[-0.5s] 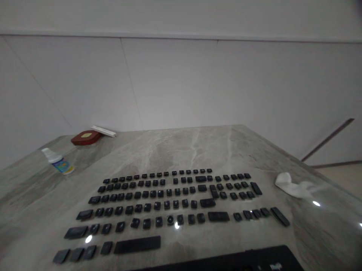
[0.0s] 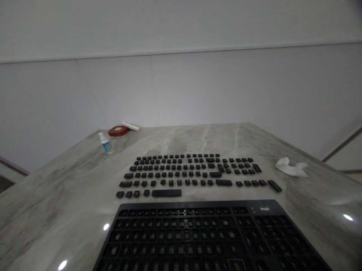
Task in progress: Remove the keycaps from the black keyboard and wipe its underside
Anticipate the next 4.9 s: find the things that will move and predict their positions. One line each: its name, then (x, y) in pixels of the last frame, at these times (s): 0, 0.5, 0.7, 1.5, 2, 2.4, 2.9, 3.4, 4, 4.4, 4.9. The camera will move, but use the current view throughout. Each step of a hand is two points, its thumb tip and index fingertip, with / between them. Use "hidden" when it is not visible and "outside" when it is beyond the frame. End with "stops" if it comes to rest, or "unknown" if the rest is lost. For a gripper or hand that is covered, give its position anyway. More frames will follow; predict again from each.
black utility knife: hidden hidden outside outside (252, 256) outside hidden hidden hidden outside outside

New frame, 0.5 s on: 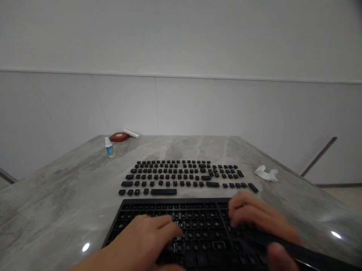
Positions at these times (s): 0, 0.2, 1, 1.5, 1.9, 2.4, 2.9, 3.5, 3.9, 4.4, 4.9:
black utility knife: (300, 254) (226, 230) (218, 222) (225, 221) (228, 255) hidden hidden hidden outside outside (236, 270)
left hand: (183, 268)/(185, 229) (195, 242)/(193, 222) (183, 227)/(188, 232) (182, 232)/(188, 239) (185, 255)/(188, 269) (180, 261)/(181, 270) (178, 266)/outside (176, 268)/outside (179, 257)/(182, 265) stops
right hand: (252, 247)/(226, 230) (201, 237)/(198, 226) (208, 227)/(183, 205) (201, 234)/(190, 229) outside outside outside outside outside outside outside

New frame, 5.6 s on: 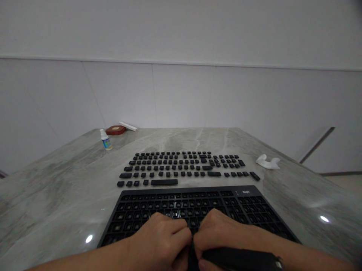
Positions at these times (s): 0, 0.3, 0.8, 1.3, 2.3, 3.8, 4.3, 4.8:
black utility knife: (240, 259) (240, 257) (233, 243) (232, 238) (234, 239) (235, 238) (243, 256) (227, 230)
left hand: (178, 244)/(184, 252) (178, 244)/(183, 252) (179, 244)/(185, 251) (183, 238)/(186, 250) (184, 237)/(186, 249) (189, 233)/(190, 243) (188, 233)/(190, 241) (198, 255)/(196, 253)
right hand: (206, 270)/(208, 270) (203, 266)/(208, 268) (202, 262)/(209, 264) (204, 260)/(208, 260) (205, 261)/(214, 259) (208, 261)/(215, 258) (215, 264)/(216, 264) (201, 248)/(206, 254)

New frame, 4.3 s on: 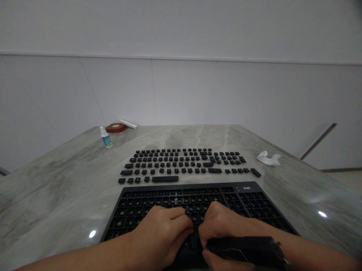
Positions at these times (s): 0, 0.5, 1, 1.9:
black utility knife: (244, 250) (229, 226) (234, 229) (234, 211)
left hand: (190, 228)/(192, 236) (200, 249)/(198, 248) (201, 248)/(193, 253) (191, 232)/(202, 239)
right hand: (216, 258)/(218, 258) (202, 243)/(208, 248) (203, 239)/(206, 247) (203, 219)/(214, 234)

